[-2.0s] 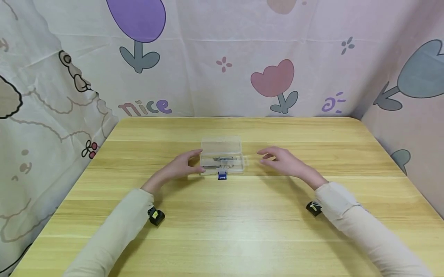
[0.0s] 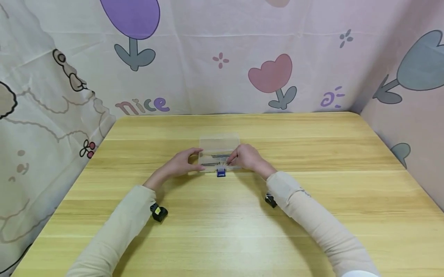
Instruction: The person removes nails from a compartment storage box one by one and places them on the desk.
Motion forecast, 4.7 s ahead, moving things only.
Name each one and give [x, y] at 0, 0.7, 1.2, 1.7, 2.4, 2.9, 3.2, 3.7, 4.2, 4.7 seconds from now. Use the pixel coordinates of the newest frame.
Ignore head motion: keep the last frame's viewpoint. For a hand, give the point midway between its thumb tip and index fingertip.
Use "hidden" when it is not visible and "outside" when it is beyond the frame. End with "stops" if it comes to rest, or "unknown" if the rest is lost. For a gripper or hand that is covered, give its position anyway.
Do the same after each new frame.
small silver nail: hidden hidden hidden [228, 161] [232, 156] [250, 150] [257, 148] stops
right hand: [224, 165] [225, 166] [225, 166] [224, 164] [230, 157] [248, 148] [256, 147] stops

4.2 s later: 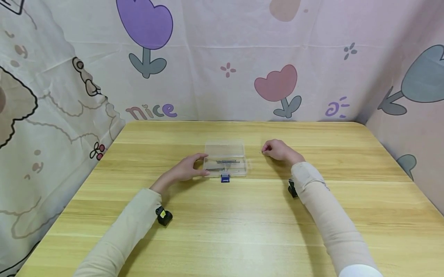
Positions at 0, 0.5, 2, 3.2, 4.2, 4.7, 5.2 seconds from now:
small silver nail: hidden hidden hidden hidden [237, 167] [239, 160] [258, 153]
right hand: [261, 153] [263, 152] [233, 169] [232, 170] [233, 170] [237, 160] [256, 153]

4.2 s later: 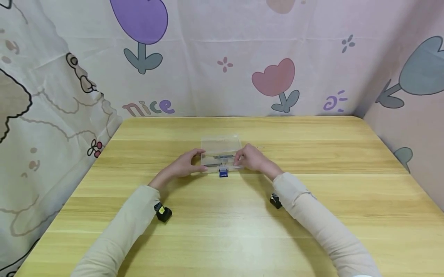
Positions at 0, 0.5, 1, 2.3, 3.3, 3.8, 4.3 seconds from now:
small silver nail: [234, 162] [237, 156] [255, 149] [260, 151] stops
right hand: [231, 166] [235, 156] [254, 149] [258, 152] [257, 149] [232, 157] [221, 162]

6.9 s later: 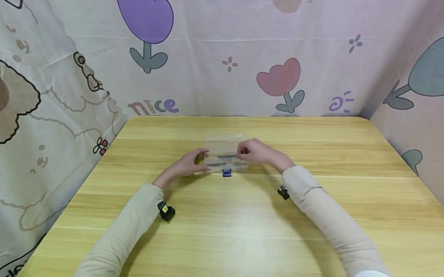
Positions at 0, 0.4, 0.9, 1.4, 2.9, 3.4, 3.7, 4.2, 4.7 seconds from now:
small silver nail: [237, 157] [253, 156] [271, 152] [266, 154] [266, 154] hidden hidden hidden [267, 153]
right hand: [234, 158] [251, 156] [270, 152] [265, 155] [267, 156] [257, 153] [242, 154] [222, 160] [217, 162]

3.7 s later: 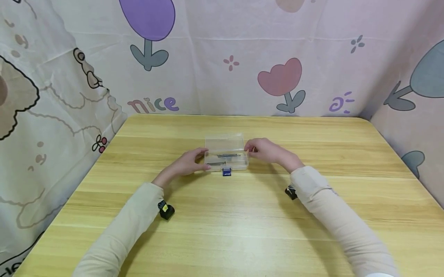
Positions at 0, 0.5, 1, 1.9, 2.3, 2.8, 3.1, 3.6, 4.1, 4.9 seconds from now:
long silver nail: [217, 162] [217, 162] [217, 162] [215, 163] [215, 164] [215, 163] [215, 163] [218, 158] [241, 146] [278, 142]
right hand: [243, 153] [222, 159] [218, 162] [213, 165] [213, 166] [214, 165] [214, 165] [218, 160] [242, 148] [279, 144]

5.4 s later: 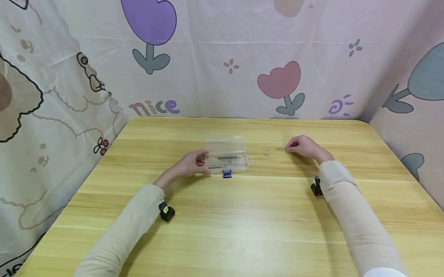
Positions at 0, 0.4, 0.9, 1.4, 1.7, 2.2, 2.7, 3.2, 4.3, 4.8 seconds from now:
right hand: [284, 150] [283, 152] [282, 152] [286, 141] [265, 144] [236, 154] [221, 160] [215, 164] stops

